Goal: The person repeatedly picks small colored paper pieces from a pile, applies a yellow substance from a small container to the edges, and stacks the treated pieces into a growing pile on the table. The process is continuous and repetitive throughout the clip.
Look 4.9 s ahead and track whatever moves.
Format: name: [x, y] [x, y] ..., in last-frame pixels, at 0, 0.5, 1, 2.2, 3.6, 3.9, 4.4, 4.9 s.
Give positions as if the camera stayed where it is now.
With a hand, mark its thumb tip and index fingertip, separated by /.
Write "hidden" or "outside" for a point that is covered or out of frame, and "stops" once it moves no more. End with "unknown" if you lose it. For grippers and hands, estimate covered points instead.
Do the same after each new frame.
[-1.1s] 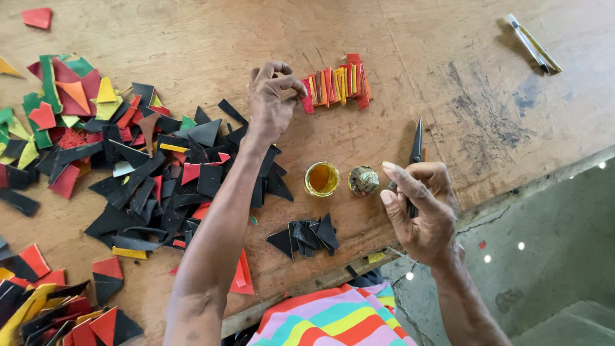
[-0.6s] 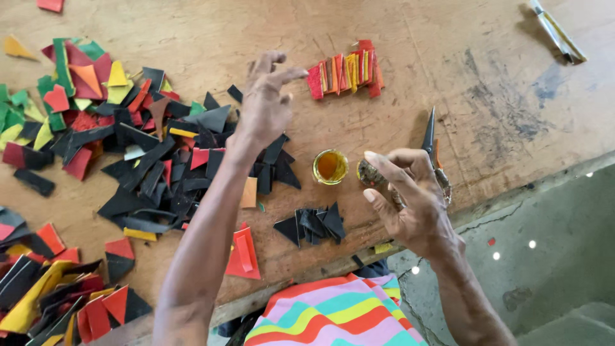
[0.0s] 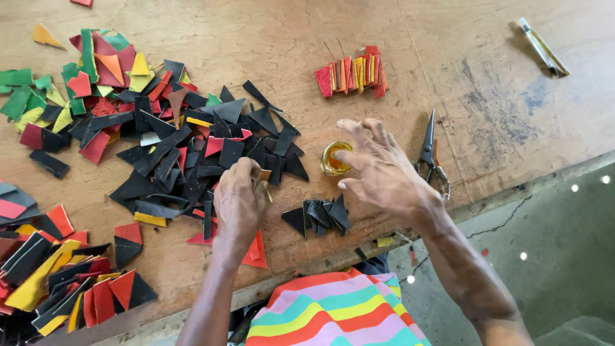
tan-orange piece: [263, 175] [288, 184] [305, 195] [314, 193] [306, 186] [315, 202] [324, 90] [324, 71]
left hand: [261, 181]/[255, 171] [281, 186]/[280, 168] [295, 194]/[299, 172] [314, 200]/[306, 168] [297, 181]/[296, 156] [309, 196]/[307, 166] [315, 98]/[319, 93] [311, 84]/[323, 83]
right hand: [343, 189]/[338, 157] [353, 196]/[355, 179] [327, 228]/[317, 174] [331, 198]/[344, 148] [336, 222]/[311, 220] [344, 190]/[323, 178] [382, 173]/[387, 143] [385, 171]/[393, 141]

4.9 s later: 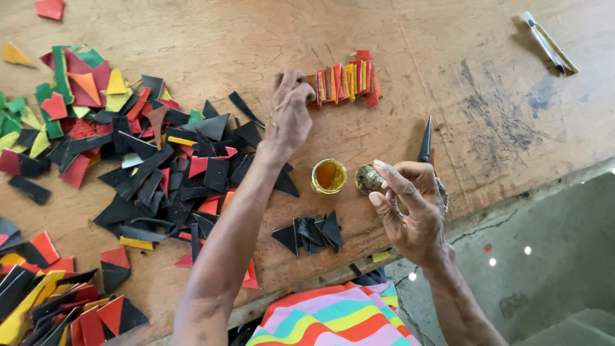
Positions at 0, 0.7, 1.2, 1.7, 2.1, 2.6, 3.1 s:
tan-orange piece: [310, 86] [303, 101] stops
long crimson piece: [198, 166] [208, 154] [65, 111] [65, 111] [65, 111] hidden hidden
bright orange tapered piece: [228, 200] [228, 200] [228, 200] [218, 200] [198, 179] [190, 205] [231, 200]
red wedge-shaped piece: [209, 206] [209, 206] [209, 206] [223, 194] [214, 183] [244, 184] [244, 184]
left hand: [299, 98]/[311, 97] [194, 166]/[187, 159] [168, 176]/[161, 163] [219, 209]/[205, 190] [204, 191]/[192, 169] [177, 212]/[179, 193] [209, 265]/[185, 241]
right hand: [372, 194]/[378, 166] [336, 213]/[333, 181] [331, 220]/[326, 191] [330, 223]/[326, 195] [334, 220]/[329, 194] [319, 218]/[312, 195] [319, 219]/[312, 194]

